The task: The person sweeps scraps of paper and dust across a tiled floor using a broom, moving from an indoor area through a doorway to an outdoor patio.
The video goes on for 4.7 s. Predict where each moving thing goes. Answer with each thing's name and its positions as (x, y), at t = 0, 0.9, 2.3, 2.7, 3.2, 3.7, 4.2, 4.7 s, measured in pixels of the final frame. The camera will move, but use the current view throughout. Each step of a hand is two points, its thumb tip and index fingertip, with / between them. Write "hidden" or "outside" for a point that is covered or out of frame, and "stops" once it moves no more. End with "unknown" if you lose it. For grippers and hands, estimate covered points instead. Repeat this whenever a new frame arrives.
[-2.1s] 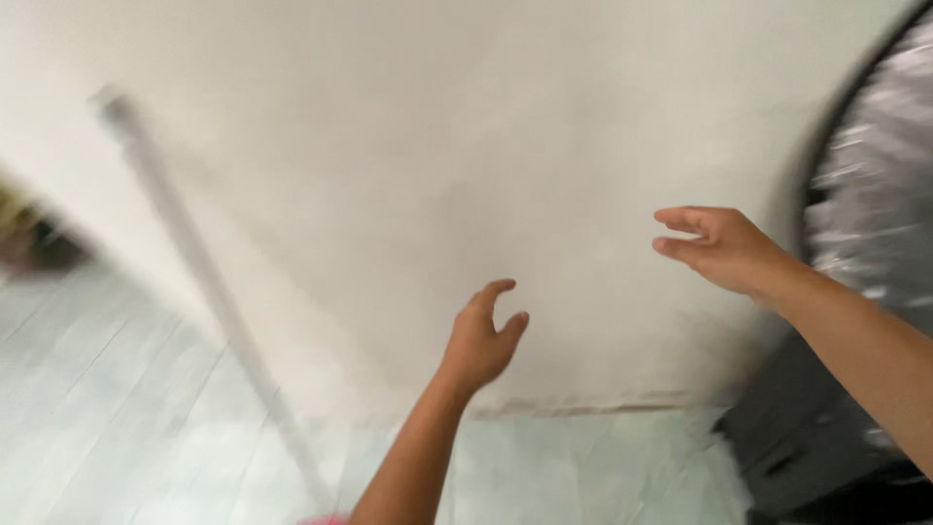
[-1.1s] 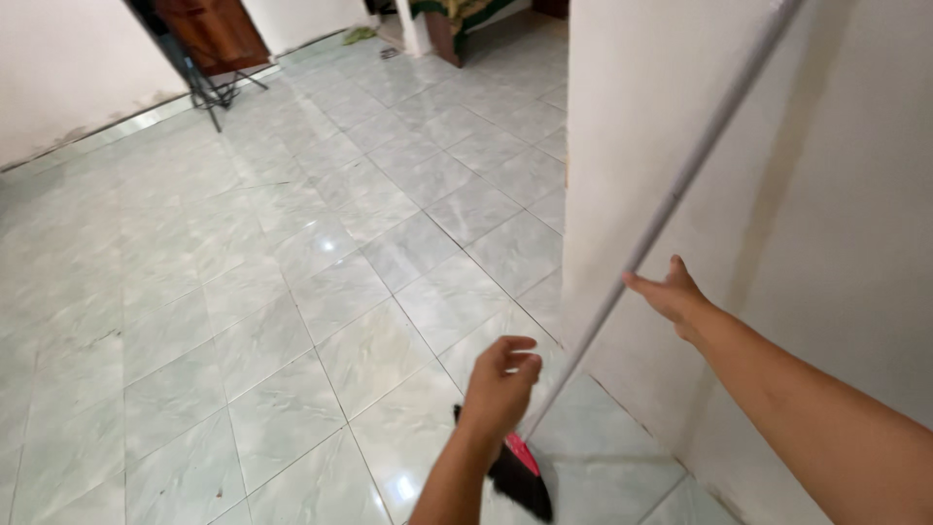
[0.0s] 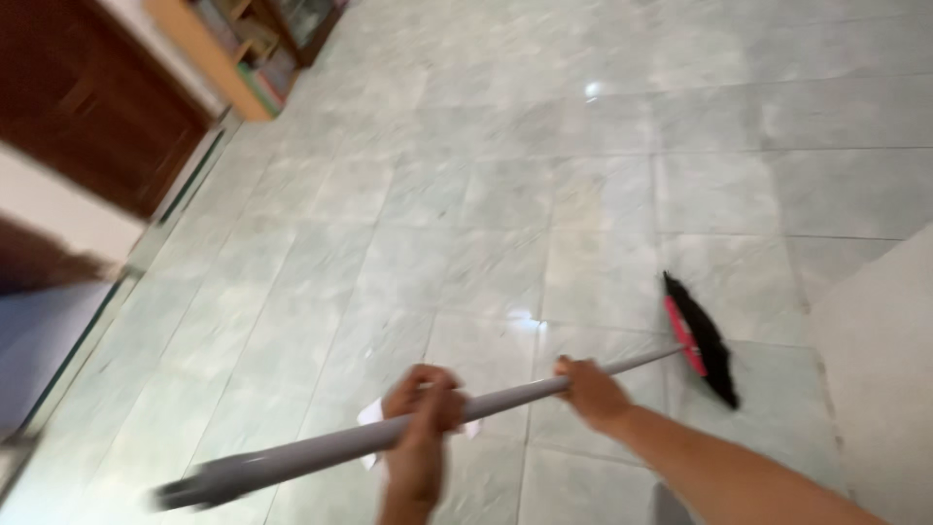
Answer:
broom with grey handle and pink-and-black head: (561, 385) outside (421, 414) (502, 301) outside outside (398, 218) (531, 93)
left hand: (441, 381)/(449, 394) outside (298, 372)/(311, 389) (453, 272)/(458, 289) outside outside (255, 213)/(283, 231) (459, 60)/(465, 81)
right hand: (554, 388)/(563, 381) (604, 455)/(605, 450) (492, 359)/(501, 355) (571, 304)/(578, 300) outside outside (456, 257)/(465, 258) (589, 181)/(592, 183)

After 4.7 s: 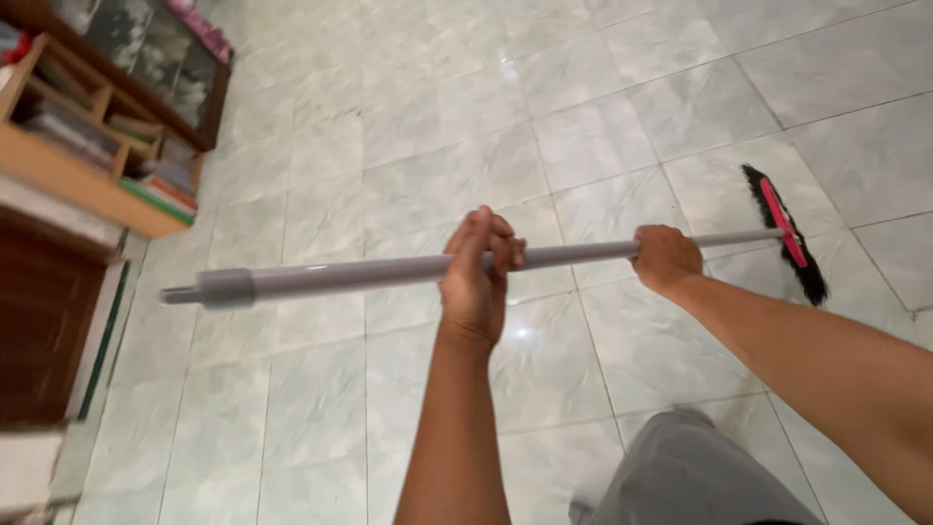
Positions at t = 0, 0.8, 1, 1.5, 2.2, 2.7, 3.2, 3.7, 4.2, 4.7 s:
broom with grey handle and pink-and-black head: (630, 249) (583, 204) (461, 322) outside (424, 255) (525, 95) (597, 72) (489, 82) (353, 430) (373, 240)
left hand: (480, 206)/(497, 233) (506, 190)/(513, 203) (355, 371)/(372, 385) unknown
right hand: (636, 255)/(638, 256) (580, 219)/(594, 224) (463, 322)/(477, 321) outside (436, 262)/(443, 257) (543, 126)/(550, 126) (610, 105)/(623, 112) (493, 118)/(505, 116) (368, 444)/(371, 439) (388, 264)/(384, 267)

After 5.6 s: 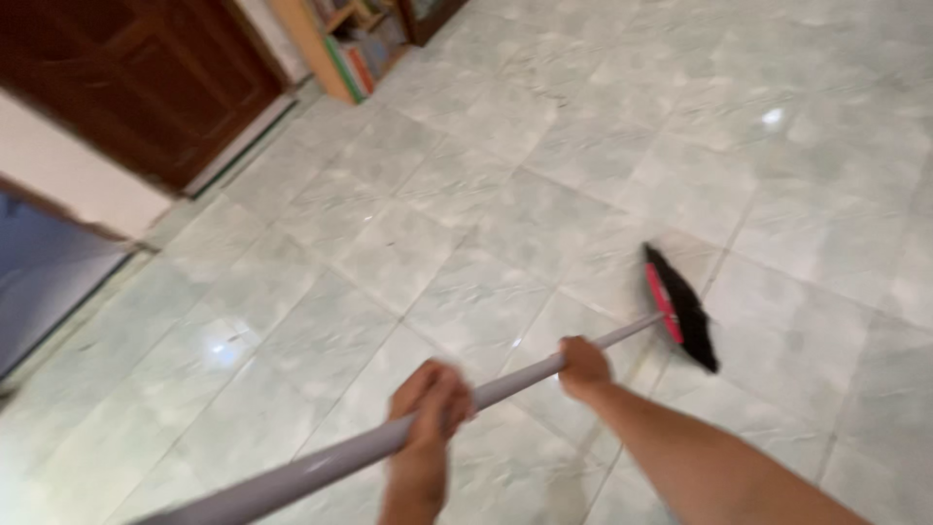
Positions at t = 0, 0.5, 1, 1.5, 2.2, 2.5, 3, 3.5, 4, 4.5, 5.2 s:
broom with grey handle and pink-and-black head: (557, 363) outside (541, 282) (872, 171) outside (903, 63) (611, 117) (357, 263) (637, 86) (663, 156) (363, 250)
left hand: (448, 374)/(459, 393) outside (344, 260)/(369, 301) outside/(806, 45) outside outside (534, 62)/(544, 74) (47, 264)/(112, 280) (561, 42)/(567, 49) (598, 94)/(603, 105) (84, 219)/(154, 250)
right hand: (556, 356)/(561, 357) outside (537, 269)/(540, 269) (819, 206)/(825, 210) (905, 193)/(910, 196) (865, 120)/(876, 132) (603, 161)/(598, 161) (355, 293)/(355, 292) (626, 131)/(622, 133) (654, 197)/(652, 196) (372, 285)/(372, 282)

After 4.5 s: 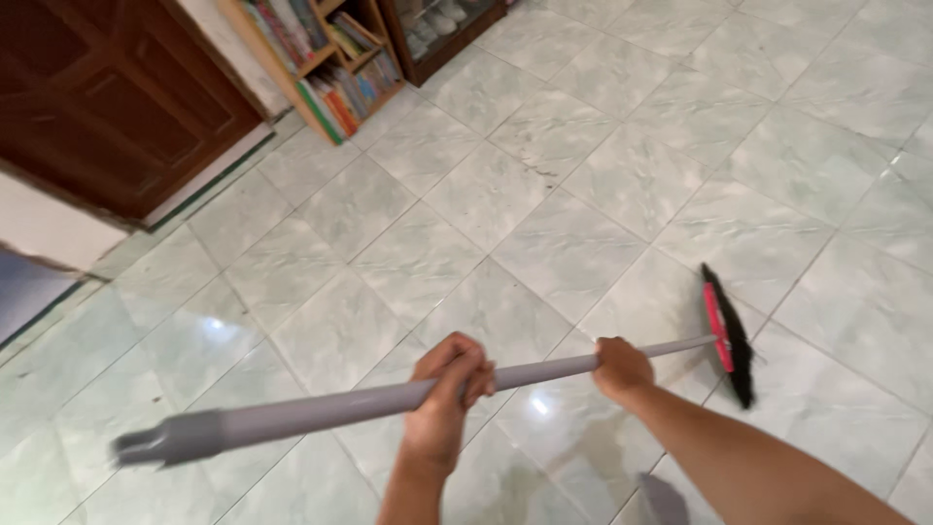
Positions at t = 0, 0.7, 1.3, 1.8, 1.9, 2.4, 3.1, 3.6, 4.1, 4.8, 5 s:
broom with grey handle and pink-and-black head: (589, 363) (150, 521) (575, 205) (702, 93) (714, 73) (668, 66) (312, 262) (412, 133) (554, 115) (286, 256) (381, 189)
left hand: (476, 351)/(478, 368) outside (408, 154)/(411, 172) outside outside outside (195, 306)/(211, 323) (307, 153)/(316, 161) (503, 81)/(504, 86) outside/(50, 343) (212, 214)/(238, 225)
right hand: (599, 361)/(598, 356) (218, 482)/(221, 475) (564, 231)/(581, 223) (678, 138)/(696, 141) (688, 129)/(706, 132) (664, 116)/(672, 118) (319, 279)/(316, 278) (425, 159)/(424, 157) (570, 151)/(567, 150) (311, 276)/(305, 276) (403, 216)/(404, 215)

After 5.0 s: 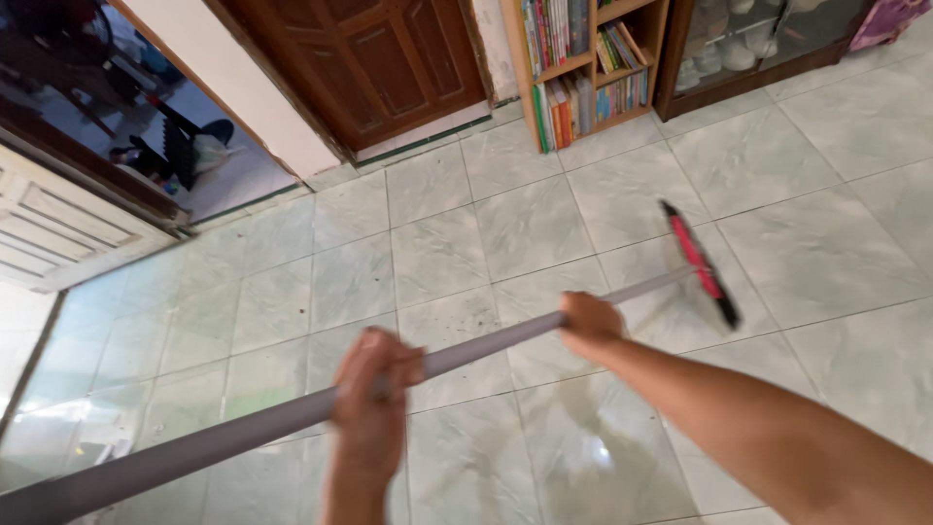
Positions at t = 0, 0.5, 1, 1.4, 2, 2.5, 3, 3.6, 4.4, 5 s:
broom with grey handle and pink-and-black head: (557, 319) (777, 286) (907, 202) outside (716, 204) (830, 143) outside outside (454, 392) (423, 374)
left hand: (378, 340)/(395, 359) (726, 218)/(703, 228) (781, 186)/(752, 169) (832, 196)/(812, 180) (684, 71)/(667, 62) (719, 112)/(697, 86) (715, 296)/(715, 277) (719, 279)/(714, 250) (270, 400)/(292, 427) (168, 411)/(199, 451)
right hand: (567, 320)/(569, 317) (752, 306)/(763, 305) (909, 185)/(897, 185) outside (699, 198)/(695, 198) (807, 142)/(810, 155) outside outside (490, 364)/(490, 374) (441, 382)/(464, 370)

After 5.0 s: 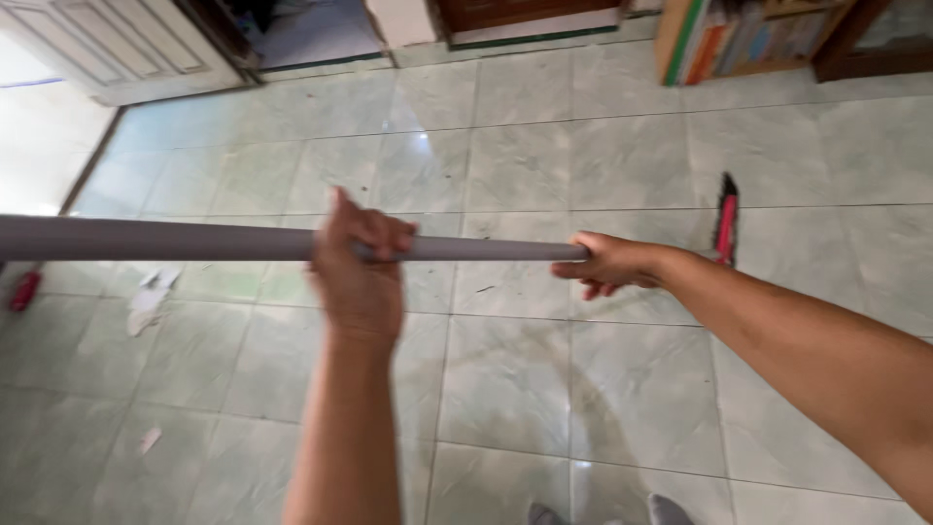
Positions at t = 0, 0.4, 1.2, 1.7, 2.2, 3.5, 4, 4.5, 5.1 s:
broom with grey handle and pink-and-black head: (569, 252) (669, 357) (356, 231) (791, 183) (570, 182) (913, 54) (671, 71) (391, 91) (786, 1)
left hand: (336, 200)/(359, 251) (541, 258)/(539, 300) (6, 66)/(51, 135) (705, 44)/(693, 82) (451, 123)/(458, 144) outside outside/(594, 8) outside/(188, 31) outside
right hand: (554, 275)/(571, 272) (660, 374)/(685, 373) (379, 250)/(406, 250) (765, 232)/(791, 226) (568, 218)/(575, 215) (897, 117)/(927, 118) (652, 126)/(667, 130) (382, 131)/(400, 130) (756, 60)/(774, 61)

